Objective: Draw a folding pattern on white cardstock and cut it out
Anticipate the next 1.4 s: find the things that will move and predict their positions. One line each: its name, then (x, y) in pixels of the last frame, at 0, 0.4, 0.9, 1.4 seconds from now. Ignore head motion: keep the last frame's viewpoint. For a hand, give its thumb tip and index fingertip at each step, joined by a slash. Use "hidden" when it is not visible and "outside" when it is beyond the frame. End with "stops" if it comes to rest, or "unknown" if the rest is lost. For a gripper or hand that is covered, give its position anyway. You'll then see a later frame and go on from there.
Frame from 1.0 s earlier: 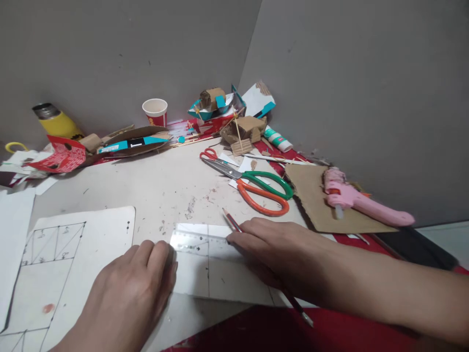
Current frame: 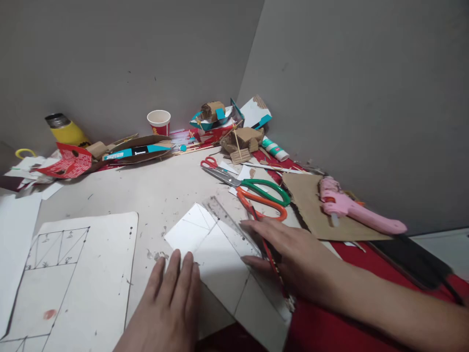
clear plastic ruler: (242, 238) (231, 291) (231, 278) (232, 268)
red and black pencil: (269, 254) (289, 293) (255, 255) (271, 253)
white cardstock strip with pencil lines: (226, 274) (205, 300) (208, 282) (215, 279)
left hand: (204, 321)/(201, 271) (205, 315)/(190, 253) (201, 313)/(219, 292) (221, 285)/(226, 237)
right hand: (248, 251)/(242, 227) (257, 284)/(241, 258) (236, 257)/(224, 232) (245, 248)/(234, 223)

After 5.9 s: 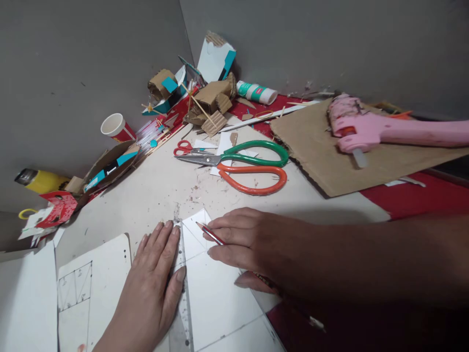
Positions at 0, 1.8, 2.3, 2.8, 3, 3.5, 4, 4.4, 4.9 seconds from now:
red and black pencil: hidden (258, 274) (257, 273) (257, 272) (257, 272) (257, 272) (254, 270) (259, 234) (224, 208)

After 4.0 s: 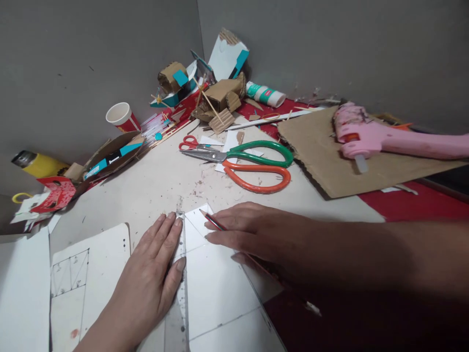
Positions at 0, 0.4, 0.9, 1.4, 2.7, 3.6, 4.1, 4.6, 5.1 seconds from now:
red and black pencil: (256, 261) (269, 223) (229, 201) (232, 201) (229, 205) (226, 207) (226, 208) (226, 212) (225, 217)
right hand: (239, 256)/(206, 246) (205, 228)/(189, 230) (195, 210)/(194, 210) (200, 209)/(196, 213) (195, 217)/(194, 217) (193, 216)/(193, 221) (193, 219)/(193, 221) (197, 225)/(196, 229) (199, 233)/(198, 240)

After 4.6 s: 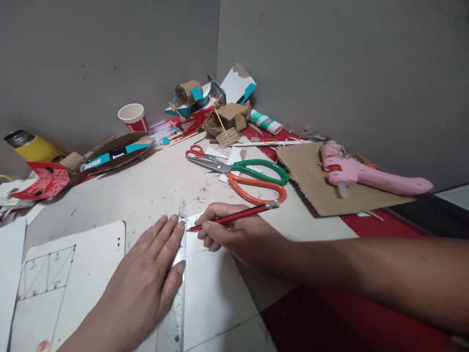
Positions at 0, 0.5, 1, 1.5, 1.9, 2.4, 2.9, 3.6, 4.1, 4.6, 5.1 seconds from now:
red and black pencil: (232, 217) (231, 222) (230, 229) (229, 233) (229, 233) (230, 227) (231, 220) (231, 216) (232, 212) (233, 209) (236, 206)
right hand: (203, 228)/(201, 231) (204, 235)/(203, 242) (206, 244)/(203, 255) (207, 248)/(202, 259) (207, 249)/(201, 260) (206, 243)/(200, 251) (201, 234)/(200, 238) (202, 229)/(197, 230) (200, 222)/(196, 223) (200, 218)/(197, 219) (203, 215)/(200, 217)

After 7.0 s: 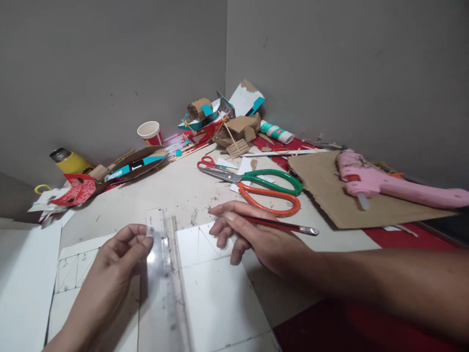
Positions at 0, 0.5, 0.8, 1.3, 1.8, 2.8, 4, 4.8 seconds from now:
clear plastic ruler: (164, 282) (188, 252) (190, 250) (195, 237) (195, 268) (219, 286) (213, 294) (214, 294)
red and black pencil: (262, 222) (258, 268) (249, 276) (265, 279) (249, 297) (244, 281) (238, 279) (238, 278)
left hand: (157, 236)/(151, 235) (164, 242)/(156, 239) (165, 244)/(162, 255) unknown
right hand: (219, 210)/(211, 213) (218, 282)/(199, 237) (225, 282)/(196, 236) (230, 276)/(206, 235) (239, 323)/(199, 272) (227, 274)/(208, 256) (222, 273)/(201, 240) (221, 272)/(201, 242)

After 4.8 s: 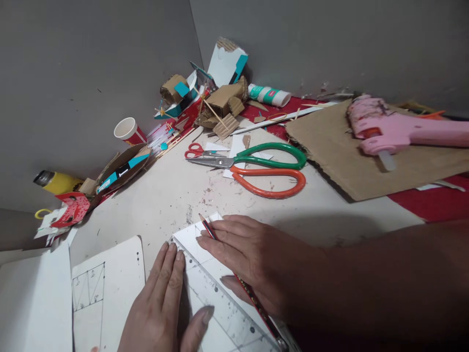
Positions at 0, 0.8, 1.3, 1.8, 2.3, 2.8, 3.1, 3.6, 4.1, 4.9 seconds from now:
red and black pencil: (240, 280) (231, 295) (229, 290) (231, 291) (243, 291) (241, 290) (237, 285) (236, 283) (236, 283) (254, 291)
left hand: (195, 299)/(185, 256) (192, 295)/(181, 254) (179, 286)/(178, 253) (184, 286)/(179, 251) (192, 294)/(191, 254) (191, 295)/(191, 255) (189, 293)/(182, 252) (192, 294)/(182, 252) (193, 297)/(182, 253) (195, 304)/(187, 256)
right hand: (222, 274)/(197, 246) (221, 321)/(194, 271) (219, 327)/(193, 268) (223, 320)/(193, 268) (226, 281)/(207, 270) (223, 281)/(202, 265) (224, 285)/(201, 264) (224, 289)/(199, 263) (225, 288)/(199, 265) (217, 282)/(198, 259)

